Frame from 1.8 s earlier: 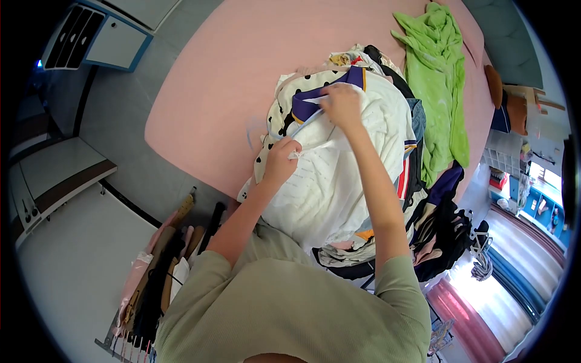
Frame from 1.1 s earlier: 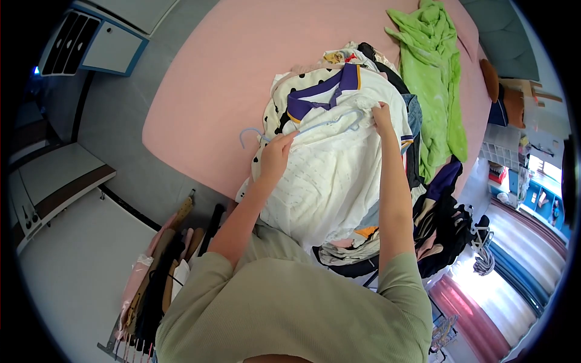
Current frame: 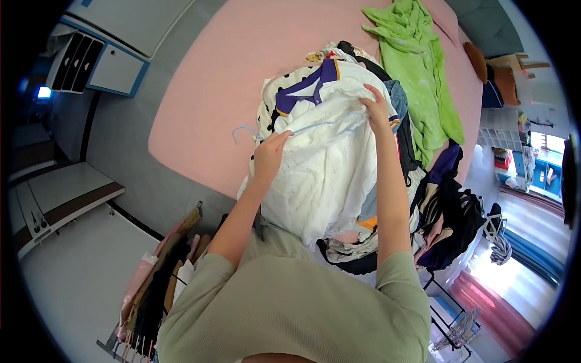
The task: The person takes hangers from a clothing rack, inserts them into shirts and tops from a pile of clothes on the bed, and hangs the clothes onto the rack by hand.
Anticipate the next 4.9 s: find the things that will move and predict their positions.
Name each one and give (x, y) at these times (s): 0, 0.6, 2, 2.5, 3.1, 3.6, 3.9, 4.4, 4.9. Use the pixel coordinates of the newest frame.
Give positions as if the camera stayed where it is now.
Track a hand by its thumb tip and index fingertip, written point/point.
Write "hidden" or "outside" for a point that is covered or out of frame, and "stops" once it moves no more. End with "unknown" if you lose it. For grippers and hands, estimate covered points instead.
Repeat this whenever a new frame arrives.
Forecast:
light blue hanger: (300, 132) (300, 123) (409, 266) outside outside outside outside outside outside
white lace-trimmed top: (320, 181) (324, 180) (319, 258) (337, 351) outside outside outside outside (343, 362)
left hand: (286, 141)/(290, 134) (281, 133)/(284, 126) (349, 197)/(355, 186) (377, 339)/(385, 335) outside outside/(384, 361) (384, 358)/(390, 361) (357, 355)/(367, 354) (356, 334)/(356, 336)
right hand: (361, 102)/(364, 87) (371, 107)/(372, 98) (405, 280)/(414, 275) outside outside outside outside outside/(370, 360) (361, 350)/(364, 348)

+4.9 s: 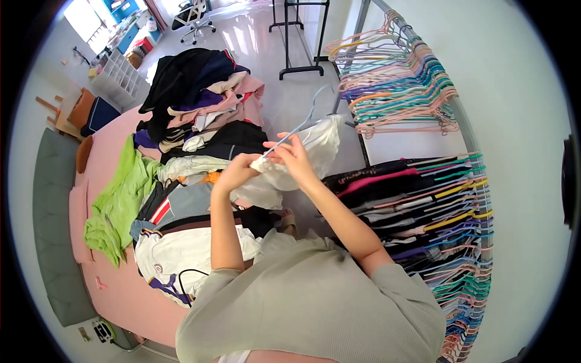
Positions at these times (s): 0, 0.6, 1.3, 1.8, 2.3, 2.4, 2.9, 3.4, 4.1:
light blue hanger: (303, 123) (368, 156) (405, 128) (448, 134) (450, 149) (454, 156) (456, 153) hidden hidden
white lace-trimmed top: (304, 159) (309, 194) (341, 154) (383, 157) (392, 162) (398, 163) (378, 162) stops
pink hanger: hidden hidden hidden (431, 124) (431, 124) (431, 124) (431, 124) (427, 116) (429, 109)
left hand: (261, 173)/(269, 163) (298, 186)/(310, 175) (340, 143)/(350, 138) (381, 149)/(392, 147) (390, 169)/(412, 162) (391, 173)/(413, 167) (396, 174)/(413, 160) (392, 123)/(403, 117) (392, 120)/(397, 116)
right hand: (277, 145)/(278, 137) (337, 164)/(332, 152) (378, 132)/(382, 118) (423, 134)/(431, 127) (425, 152)/(437, 159) (424, 157)/(437, 164) (412, 155)/(436, 155) (431, 116)/(431, 117) (432, 121)/(430, 116)

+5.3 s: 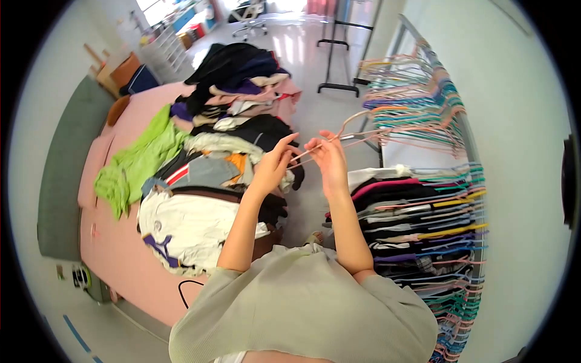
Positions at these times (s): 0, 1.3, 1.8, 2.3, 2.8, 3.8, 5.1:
white polo shirt with purple collar: (186, 227) (186, 227) (186, 227) (186, 231) (187, 233) (187, 216) (216, 199)
pink hanger: (334, 141) (157, 231) (151, 225) (146, 231) (147, 232) (153, 180) (234, 184)
left hand: (290, 154)/(296, 137) (163, 238)/(162, 231) (168, 254)/(167, 252) (174, 267)/(176, 268) (173, 264)/(171, 267) (156, 242)/(152, 228) (174, 220)/(172, 197)
right hand: (325, 141)/(320, 132) (156, 222)/(163, 220) (147, 222)/(146, 223) (143, 232)/(139, 234) (143, 237)/(143, 233) (146, 165)/(146, 164) (243, 152)/(245, 149)

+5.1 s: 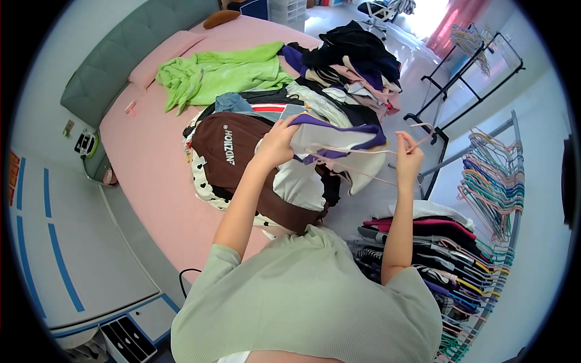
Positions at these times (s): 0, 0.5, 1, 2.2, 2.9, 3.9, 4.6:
white polo shirt with purple collar: (322, 154) (310, 181) (310, 181) (286, 166) (297, 179) (284, 177) (309, 178)
pink hanger: (377, 156) (382, 165) (368, 164) (358, 149) (344, 139) (296, 124) (322, 123)
left hand: (286, 147)/(301, 125) (302, 140)/(306, 127) (310, 143)/(315, 132) (343, 160)/(357, 145) (310, 143)/(304, 142) (268, 137)/(266, 140) (290, 140)/(294, 133)
right hand: (399, 137)/(398, 135) (401, 152)/(400, 148) (380, 147)/(372, 155) (361, 145)/(347, 155) (343, 132)/(343, 134) (319, 169)/(315, 163) (371, 136)/(358, 118)

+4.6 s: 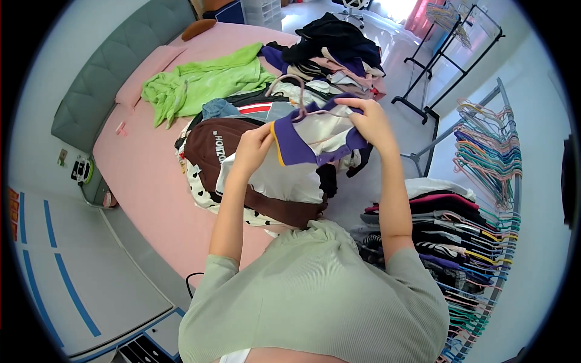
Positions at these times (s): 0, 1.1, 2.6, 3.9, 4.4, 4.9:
white polo shirt with purple collar: (300, 168) (410, 149) (435, 135) (425, 120) (389, 128) (402, 144)
pink hanger: (304, 112) (475, 105) (470, 99) (451, 91) (437, 99) (458, 128)
left hand: (275, 133)/(278, 126) (413, 82)/(412, 74) (440, 80)/(443, 81) (426, 110)/(428, 99) (392, 105)/(397, 101) (409, 115)/(414, 116)
right hand: (354, 116)/(339, 101) (483, 114)/(484, 114) (492, 130)/(491, 128) (442, 96)/(442, 92) (425, 101)/(421, 96) (447, 123)/(441, 118)

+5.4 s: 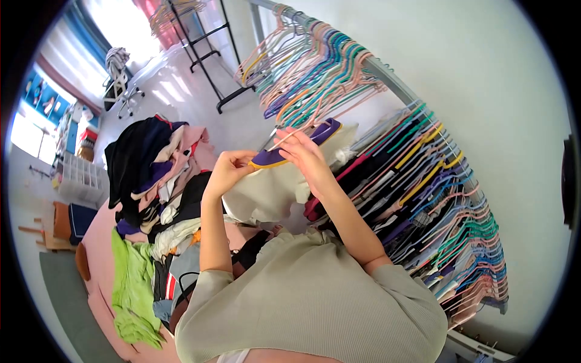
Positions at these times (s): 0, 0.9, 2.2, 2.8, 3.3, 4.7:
white polo shirt with purple collar: (272, 186) (325, 157) (319, 164) stops
pink hanger: (309, 125) (376, 115) (393, 111) (393, 111) (393, 111) hidden
pink hanger: hidden (345, 96) (345, 96) (351, 79) (360, 87) (216, 315)
left hand: (254, 170)/(260, 157) (333, 149)/(337, 135) (320, 123)/(330, 113) (319, 116)/(324, 106) (316, 117)/(317, 112) (218, 315)/(201, 307)
right hand: (290, 142)/(286, 129) (371, 117)/(367, 112) (354, 97)/(359, 95) (361, 86)/(356, 83) (352, 98)/(367, 87) (218, 310)/(206, 301)

